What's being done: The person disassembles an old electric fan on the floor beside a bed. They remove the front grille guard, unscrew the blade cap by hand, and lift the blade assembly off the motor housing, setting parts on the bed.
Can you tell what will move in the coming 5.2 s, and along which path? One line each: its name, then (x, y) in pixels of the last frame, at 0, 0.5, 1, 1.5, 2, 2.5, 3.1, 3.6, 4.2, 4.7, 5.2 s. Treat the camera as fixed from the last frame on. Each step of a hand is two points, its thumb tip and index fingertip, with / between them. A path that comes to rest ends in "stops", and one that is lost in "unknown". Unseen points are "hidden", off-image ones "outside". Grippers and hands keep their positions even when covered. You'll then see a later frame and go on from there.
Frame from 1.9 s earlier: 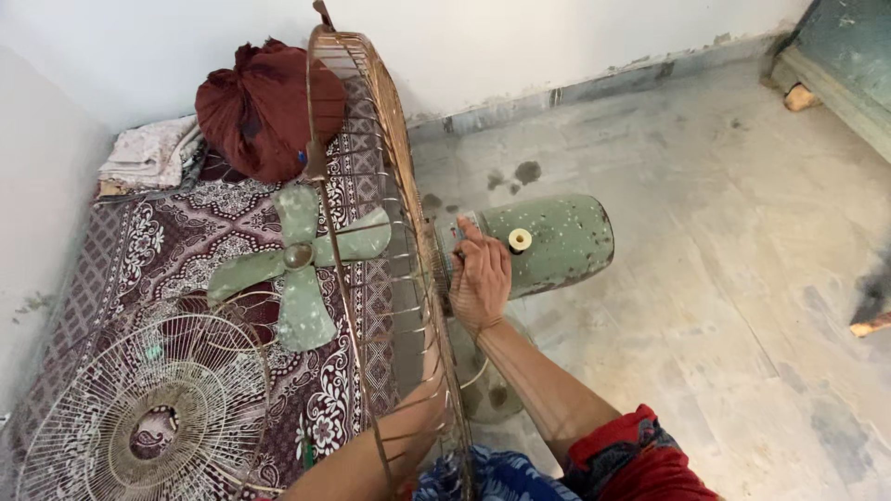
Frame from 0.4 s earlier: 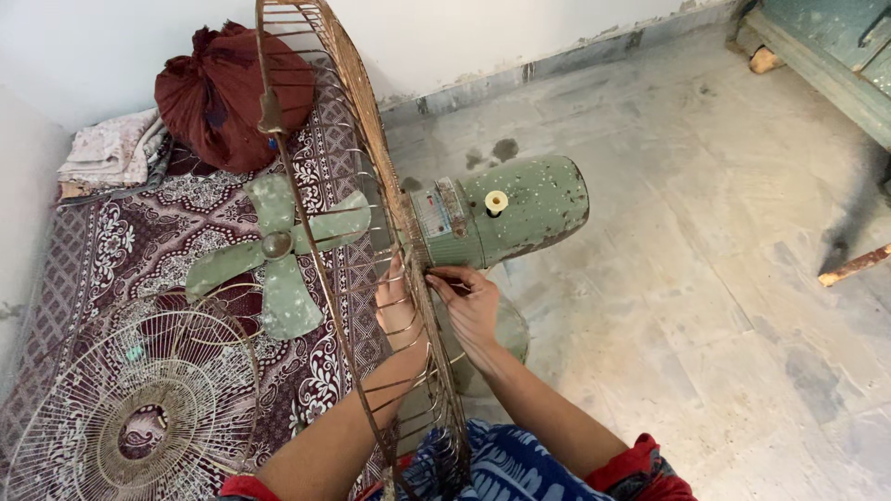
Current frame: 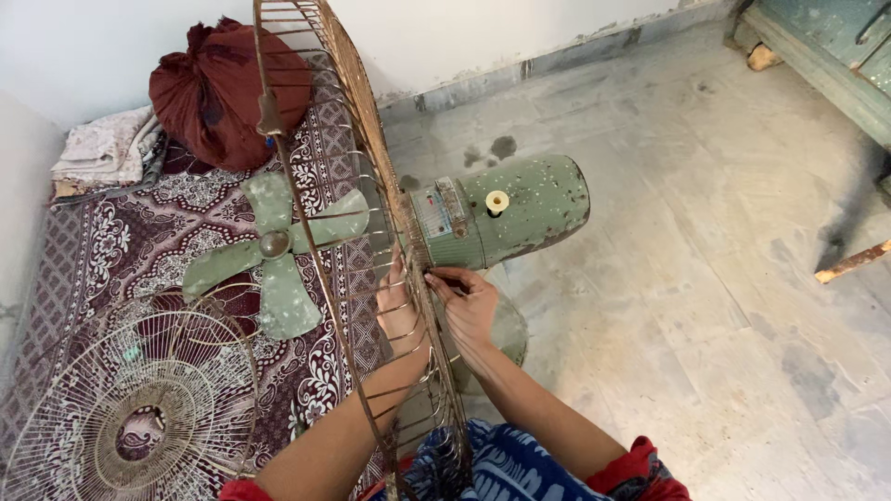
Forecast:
green-handled screwdriver: (300, 435) (300, 435) (300, 435) (300, 435) (300, 435) (300, 435) (300, 435) (300, 435) (300, 435) (297, 424) (260, 462)
left hand: (421, 282)/(394, 245) (425, 281)/(394, 248) (422, 276)/(392, 240) (417, 284)/(393, 252) (416, 284)/(395, 249) (414, 279)/(393, 247) (423, 291)/(401, 257) (393, 346)/(363, 318) outside/(239, 499) outside/(245, 493) outside/(203, 491)
right hand: (430, 276)/(434, 268) (428, 274)/(434, 267) (432, 281)/(435, 268) (427, 278)/(433, 270) (432, 280)/(426, 263) (429, 281)/(429, 266) (431, 276)/(436, 264) (475, 316)/(477, 303) (368, 479)/(370, 475) (313, 440)/(316, 398) (283, 464)/(298, 438)

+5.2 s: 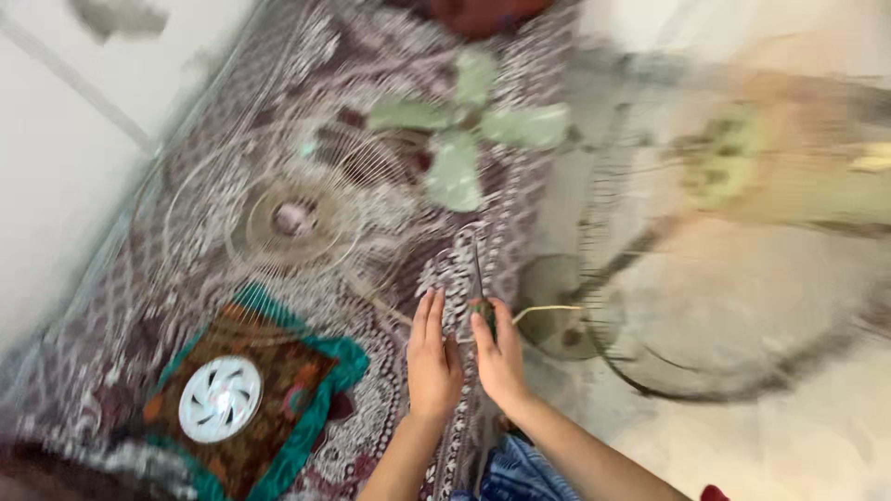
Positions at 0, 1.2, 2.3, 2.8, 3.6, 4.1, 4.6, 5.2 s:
green-handled screwdriver: (482, 295) (843, 307) (818, 305) (811, 299) (785, 298) (799, 292) (765, 286) (782, 286)
left hand: (447, 337)/(438, 288) (737, 261)/(728, 249) (757, 277)/(746, 253) (728, 266)/(741, 252) (798, 312)/(752, 250) (783, 306)/(740, 247) (779, 303)/(738, 246) (775, 303)/(737, 247)
right hand: (478, 311)/(489, 297) (778, 357)/(798, 300) (771, 332)/(776, 289) (766, 334)/(764, 289) (760, 292)/(747, 283) (760, 305)/(762, 294) (752, 280)/(737, 260) (753, 286)/(743, 277)

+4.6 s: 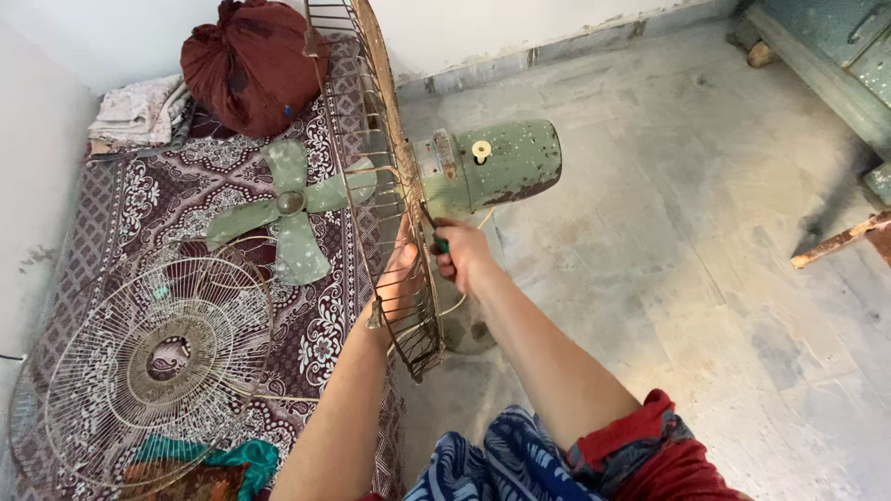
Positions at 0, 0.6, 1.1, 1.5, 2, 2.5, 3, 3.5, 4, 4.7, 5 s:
green-handled screwdriver: (436, 235) (434, 232) (434, 225) (439, 226) (434, 225) (453, 226) (442, 229) (438, 227) (438, 230) (432, 221) (437, 229)
left hand: (407, 251)/(411, 215) (410, 252)/(412, 215) (411, 250)/(412, 213) (405, 249)/(407, 214) (408, 249)/(413, 212) (422, 254)/(421, 210) (353, 246)/(407, 211) (385, 286)/(409, 213) (390, 284)/(411, 220) (388, 278)/(407, 213) (378, 277)/(405, 216)
right hand: (440, 232)/(435, 220) (436, 237)/(433, 233) (450, 257)/(452, 244) (438, 238)/(444, 233) (441, 242)/(440, 248) (460, 258)/(466, 225) (461, 261)/(453, 247) (443, 261)/(447, 254) (443, 259)/(447, 252) (427, 242)/(425, 248) (432, 234)/(435, 222)

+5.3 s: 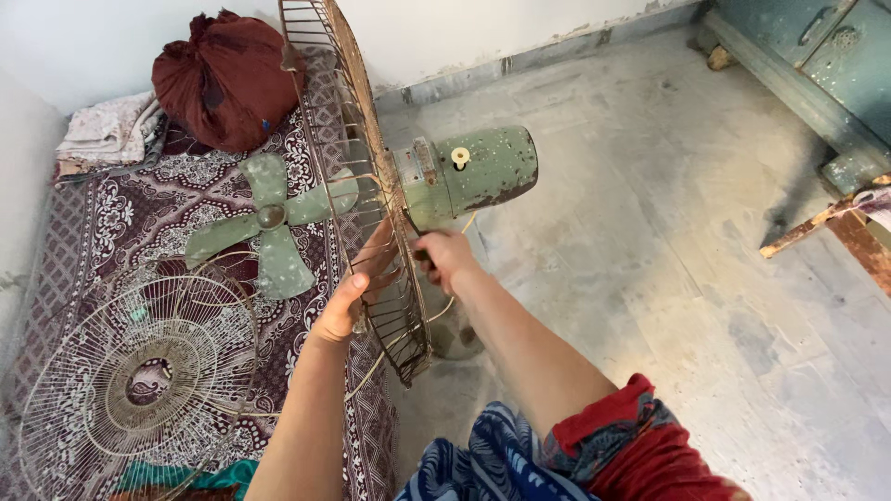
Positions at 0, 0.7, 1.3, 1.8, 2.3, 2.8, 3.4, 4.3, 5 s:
green-handled screwdriver: (420, 241) (426, 234) (420, 232) (427, 234) (420, 232) (445, 237) (463, 258) (429, 246) (423, 241)
left hand: (362, 281)/(387, 223) (369, 279)/(389, 222) (369, 282)/(391, 224) (365, 280)/(390, 223) (365, 278)/(389, 221) (366, 259)/(290, 195) (474, 296)/(447, 273) (409, 261)/(387, 171) (422, 252)/(399, 182)
right hand: (414, 241)/(416, 239) (433, 230)/(425, 225) (426, 261)/(427, 245) (432, 246)/(435, 231) (425, 242)/(418, 239) (454, 249)/(440, 251) (468, 275)/(455, 270) (439, 240)/(446, 255) (420, 246)/(414, 262)

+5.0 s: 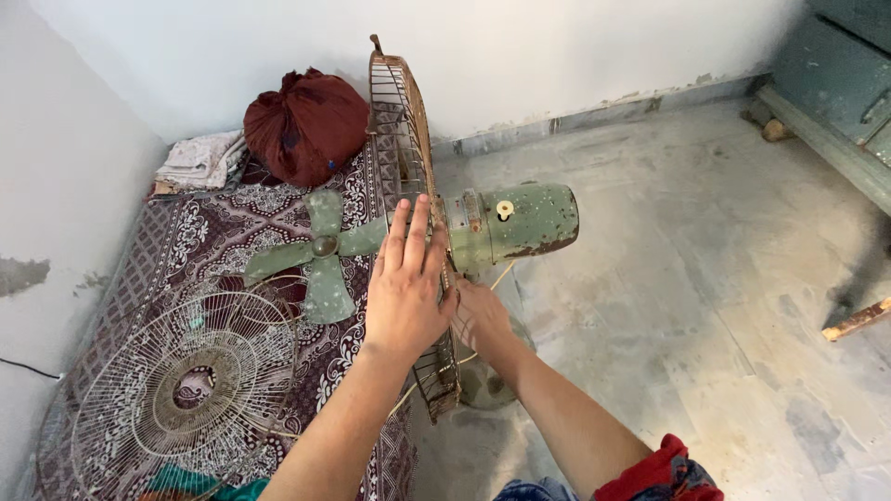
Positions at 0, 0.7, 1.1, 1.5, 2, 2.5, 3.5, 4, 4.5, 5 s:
left hand: (453, 287)/(439, 224) (443, 277)/(438, 223) stops
right hand: (452, 282)/(445, 297) (435, 290)/(436, 267) (441, 291)/(447, 271) (447, 301)/(451, 290) (457, 288)/(456, 278) (452, 298)/(456, 288) (462, 311)/(464, 311) (463, 315)/(456, 306) (452, 310)/(455, 310) (458, 297)/(458, 292)

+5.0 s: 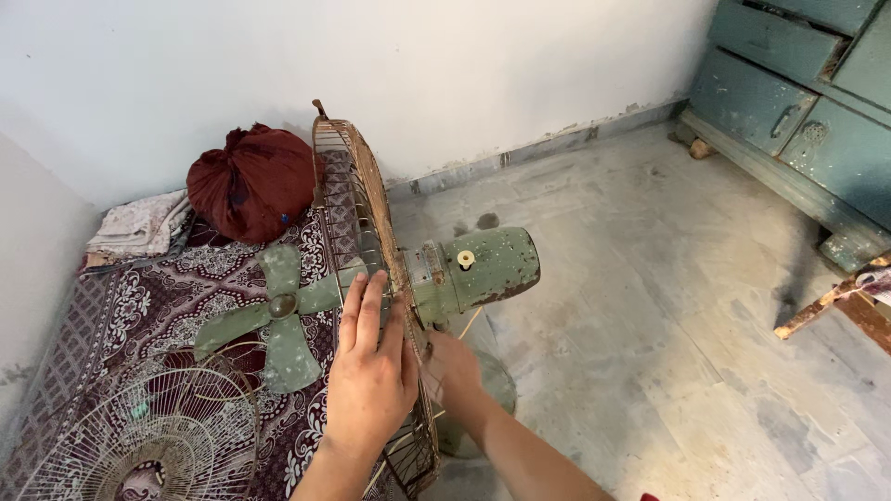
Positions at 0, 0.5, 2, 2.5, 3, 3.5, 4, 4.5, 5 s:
right hand: (428, 348)/(427, 343) (436, 346)/(441, 323) (433, 367)/(434, 345) (435, 329)/(432, 326) (442, 348)/(445, 334) (443, 367)/(439, 338) (442, 360)/(437, 337) (420, 333)/(423, 329) (429, 333)/(438, 334)

